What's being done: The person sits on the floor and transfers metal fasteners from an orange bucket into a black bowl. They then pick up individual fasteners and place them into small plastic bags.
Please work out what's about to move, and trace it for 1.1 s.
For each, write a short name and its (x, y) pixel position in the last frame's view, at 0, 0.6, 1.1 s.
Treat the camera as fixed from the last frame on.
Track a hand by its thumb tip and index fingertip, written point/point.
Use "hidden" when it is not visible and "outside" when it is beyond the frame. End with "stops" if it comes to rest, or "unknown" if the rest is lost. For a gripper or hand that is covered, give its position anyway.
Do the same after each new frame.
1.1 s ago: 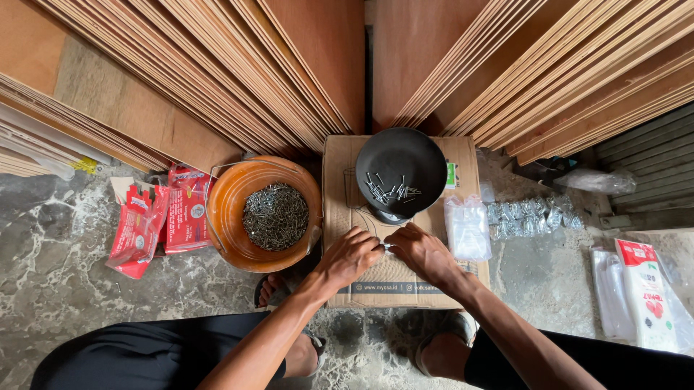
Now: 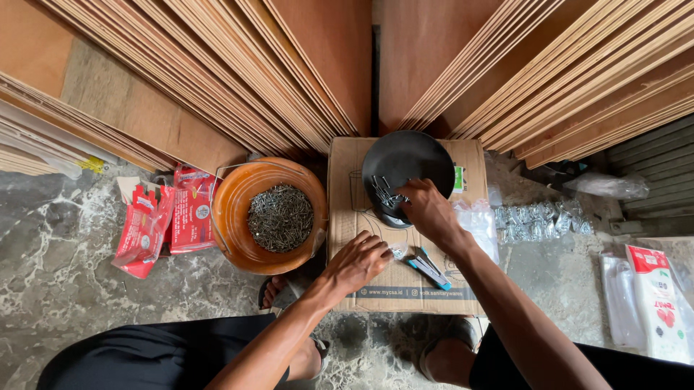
pinch of metal fasteners: (398, 200) (395, 199) (411, 216)
right hand: (401, 204)/(396, 196) (390, 201)/(397, 205) (403, 219)/(401, 220)

